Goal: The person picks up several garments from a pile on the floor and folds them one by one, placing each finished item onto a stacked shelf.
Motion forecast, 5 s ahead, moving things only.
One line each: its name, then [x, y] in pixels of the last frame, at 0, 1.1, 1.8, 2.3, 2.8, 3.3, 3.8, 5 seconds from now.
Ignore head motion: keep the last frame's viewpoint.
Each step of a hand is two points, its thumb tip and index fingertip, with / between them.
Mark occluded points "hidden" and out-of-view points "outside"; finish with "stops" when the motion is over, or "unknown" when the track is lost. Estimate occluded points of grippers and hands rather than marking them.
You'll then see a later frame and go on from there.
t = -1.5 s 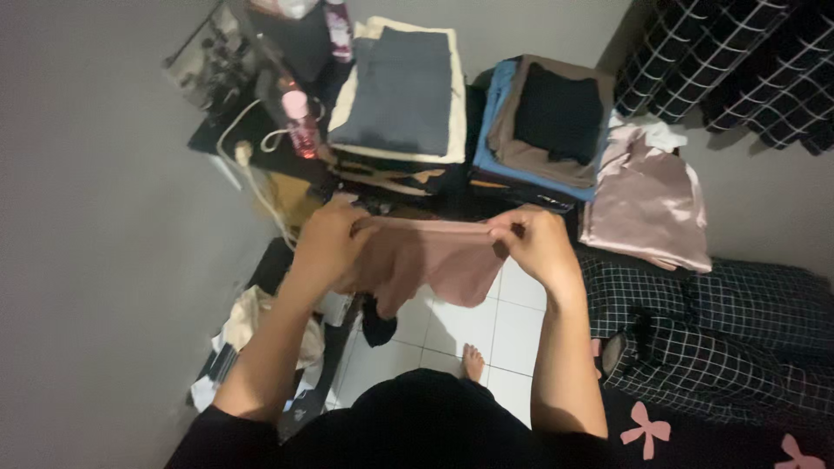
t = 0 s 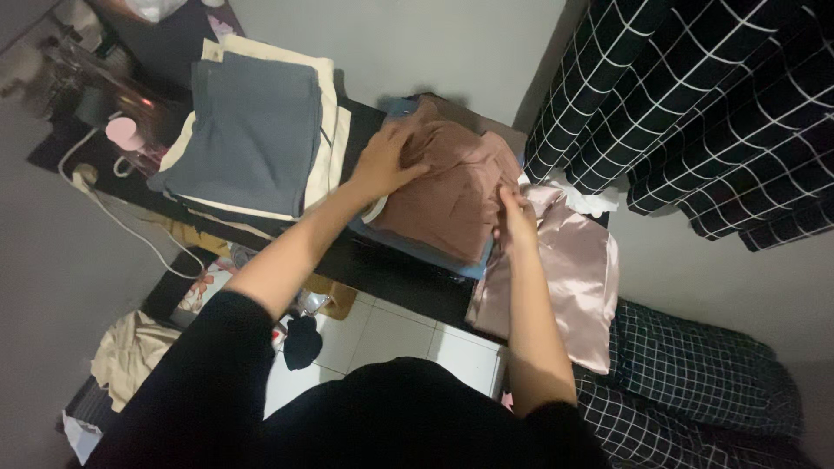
dusty pink-brown garment: [446, 185] [471, 209] stops
bunch of black, navy and pink clothes: hidden hidden [289, 229] [289, 229] [289, 229] [273, 222] [222, 282] [194, 310]
grey-brown garment: hidden hidden hidden hidden [41, 288] [41, 288] [41, 288] [264, 260]
left hand: [427, 169]/[414, 133] [291, 280]/[285, 250] [147, 407]/[117, 371] [180, 378]/[157, 347] [216, 380]/[204, 356] [208, 369]/[194, 348] [210, 387]/[201, 364] [211, 364]/[187, 363]
right hand: [505, 193]/[509, 200] [397, 206]/[398, 189] [229, 354]/[219, 336] [234, 342]/[228, 319] [274, 241]/[251, 214] [279, 228]/[272, 210] [224, 326]/[217, 322] [291, 250]/[304, 234]

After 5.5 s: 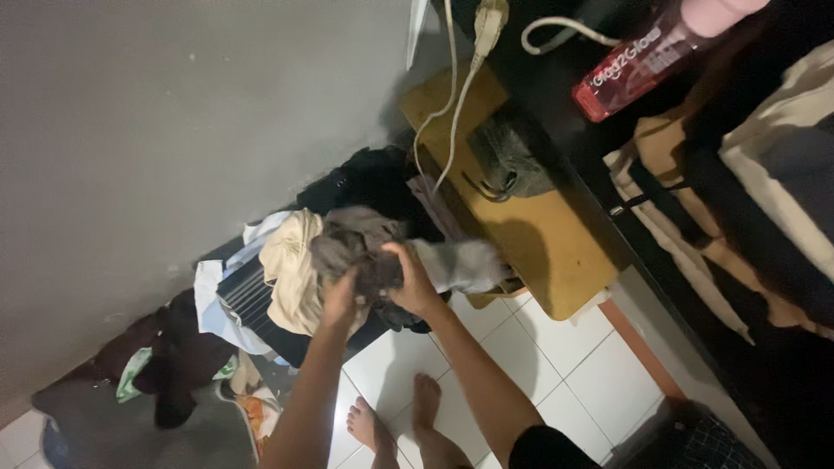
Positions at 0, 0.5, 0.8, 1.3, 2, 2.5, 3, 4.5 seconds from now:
grey-brown garment: [358, 250] [350, 216] [350, 216] [350, 216] [350, 216] [361, 238] [372, 251] outside
pale grey-white garment: [459, 264] [432, 259] [435, 314] outside outside [311, 446] [301, 352] [297, 305]
left hand: [365, 267]/[364, 253] [382, 258]/[382, 258] [436, 348]/[424, 303] outside outside [283, 468]/outside [287, 371]/[271, 363] outside
right hand: [385, 284]/[384, 251] [472, 250]/[470, 244] [462, 341]/[449, 343] [492, 445]/[487, 435] outside/[444, 455] [359, 321]/[360, 296] [370, 291]/[368, 279] outside

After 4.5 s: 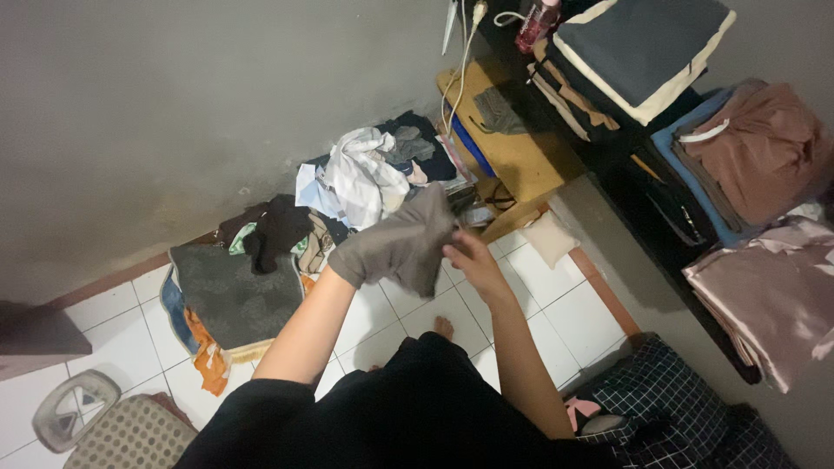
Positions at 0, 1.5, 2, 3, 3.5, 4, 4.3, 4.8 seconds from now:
grey-brown garment: [401, 242] [392, 208] [385, 215] [355, 260] [367, 205] [374, 152] [393, 178] [433, 138]
olive green shorts: [499, 111] hidden [504, 112] [456, 178] [509, 189] [543, 103] [602, 149] [739, 121]
left hand: [421, 251]/[427, 245] [442, 156]/[443, 159] [435, 161]/[439, 164] [422, 217]/[410, 183] [449, 158]/[454, 156] [470, 22]/[473, 17] [507, 81]/[495, 92] [578, 87]/[570, 20]
right hand: [446, 249]/[446, 239] [503, 148]/[507, 148] [507, 157]/[513, 155] [491, 208]/[498, 204] [615, 123]/[591, 137] [568, 125]/[562, 107] [615, 131]/[611, 98] [716, 146]/[737, 111]

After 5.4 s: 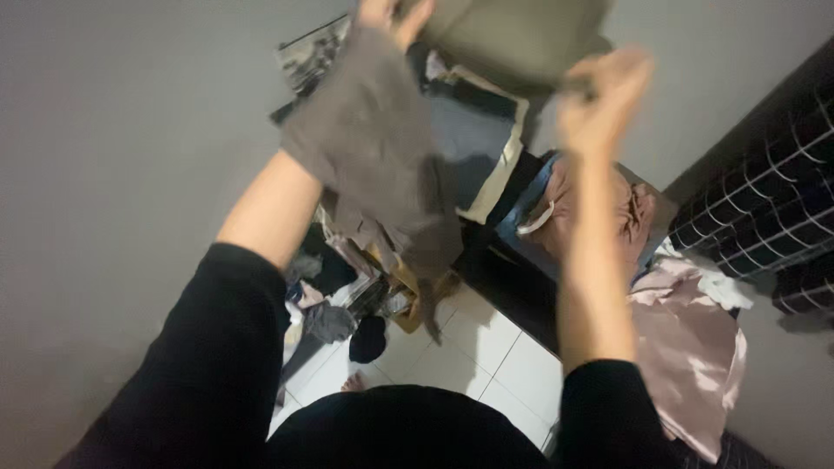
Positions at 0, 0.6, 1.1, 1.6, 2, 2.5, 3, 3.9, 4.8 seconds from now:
grey-brown garment: [375, 143] [354, 186] [371, 211] [366, 217] [386, 238] [404, 229] [367, 221] [317, 287] [331, 362]
olive green shorts: [515, 39] [464, 143] [457, 135] [459, 126] stops
left hand: [405, 167]/[405, 150] [414, 162]/[417, 141] [411, 160]/[409, 131] [407, 161]/[405, 128] [403, 177]/[415, 181] [414, 157]/[444, 169] [383, 152]/[391, 164] [178, 279]/[244, 265] [251, 330]/[231, 333]
right hand: [579, 86]/[586, 69] [495, 160]/[532, 152] [483, 139]/[505, 106] [458, 123]/[478, 97] [472, 113]/[494, 85] [433, 153]/[453, 129] [426, 157]/[433, 142] [408, 181]/[395, 178] [349, 260]/[334, 223]

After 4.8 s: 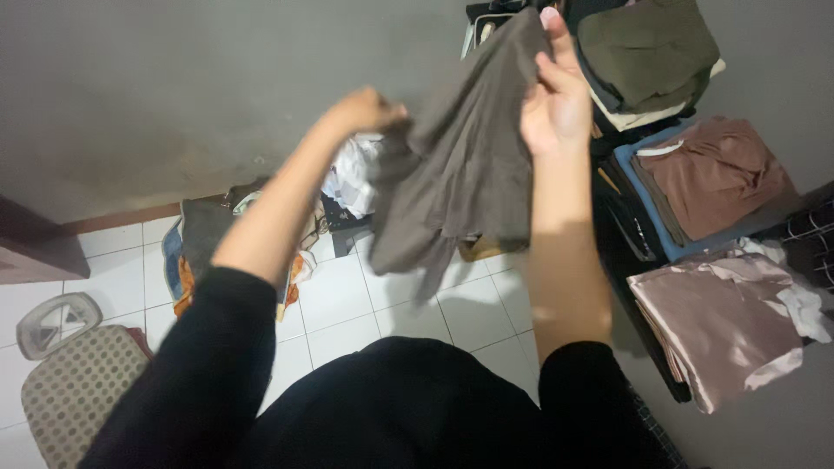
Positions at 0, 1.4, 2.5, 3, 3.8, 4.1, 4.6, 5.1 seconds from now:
grey-brown garment: [459, 163] [461, 213] [464, 193] [456, 186] [439, 182] [436, 208] [417, 211] [429, 192]
left hand: [410, 113]/[389, 114] [460, 128]/[464, 128] [468, 187]/[458, 129] [453, 109]/[460, 123] [463, 122]/[474, 126] [449, 160]/[452, 156] [393, 147]/[395, 136] [398, 140]/[393, 124]
right hand: [544, 62]/[554, 22] [502, 152]/[500, 140] [501, 127]/[481, 125] [486, 207]/[489, 193] [470, 174]/[453, 168] [448, 181]/[442, 182] [464, 215]/[472, 200] [493, 185]/[494, 183]

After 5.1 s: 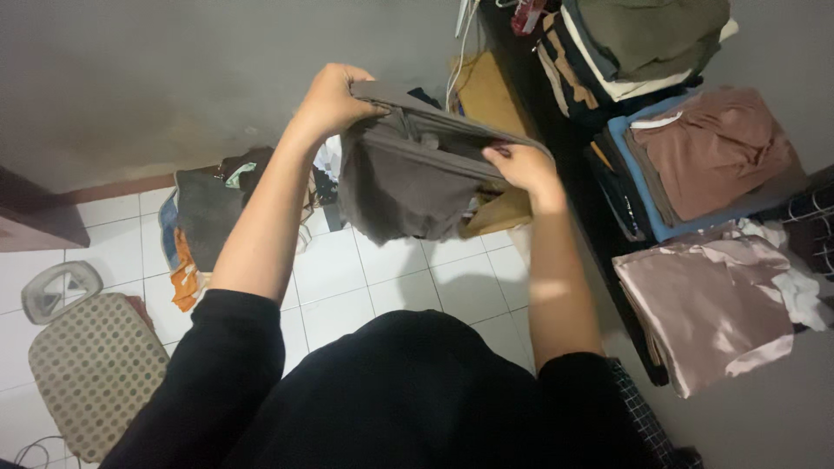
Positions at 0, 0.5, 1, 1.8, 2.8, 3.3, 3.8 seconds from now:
grey-brown garment: [420, 167] [426, 163] [464, 145] [449, 181] [489, 99] [519, 117] [559, 118]
left hand: [383, 111]/[378, 94] [377, 93]/[368, 75] [366, 122]/[360, 104] [408, 93]/[451, 94] [393, 78]/[390, 3] outside outside
right hand: [489, 160]/[491, 157] [505, 181]/[509, 153] [615, 117]/[610, 122] [487, 186]/[454, 186] [585, 106]/[607, 29] [710, 82]/[731, 52] [755, 109]/[763, 96]

